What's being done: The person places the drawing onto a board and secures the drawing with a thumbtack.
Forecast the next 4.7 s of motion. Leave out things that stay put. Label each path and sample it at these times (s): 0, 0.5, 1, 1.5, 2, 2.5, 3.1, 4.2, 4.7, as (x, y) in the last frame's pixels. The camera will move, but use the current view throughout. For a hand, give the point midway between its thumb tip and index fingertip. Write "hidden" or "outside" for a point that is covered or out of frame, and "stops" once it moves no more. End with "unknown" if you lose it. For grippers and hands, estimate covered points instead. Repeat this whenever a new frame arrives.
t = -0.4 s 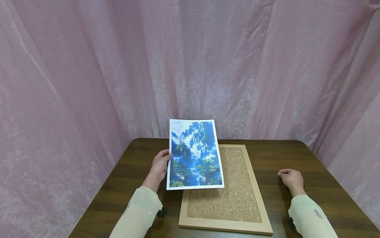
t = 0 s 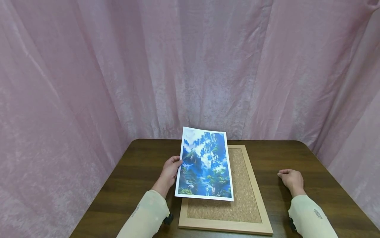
right hand: (277, 173) (268, 161) (264, 157) (261, 157) (261, 156) (261, 156) (261, 156) (262, 154) (251, 150)

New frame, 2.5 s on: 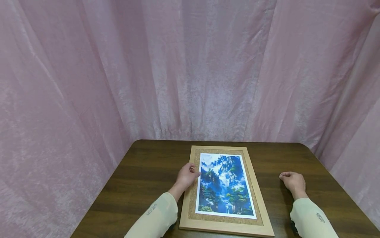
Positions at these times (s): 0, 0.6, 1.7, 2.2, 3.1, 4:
small thumbtack: hidden hidden hidden (269, 166) (244, 157) (226, 154)
left hand: (196, 169) (203, 178) unknown
right hand: (279, 174) (279, 174) (280, 171) (268, 167) (242, 157) (225, 154)

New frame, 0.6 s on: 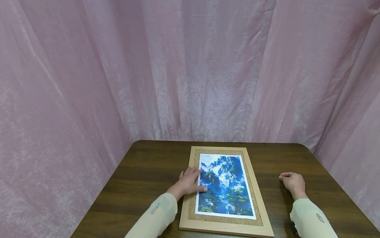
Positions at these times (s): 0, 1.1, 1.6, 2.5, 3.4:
small thumbtack: hidden hidden (269, 167) (244, 158) (226, 155)
right hand: (278, 175) (279, 172) (267, 167) (241, 157) (224, 154)

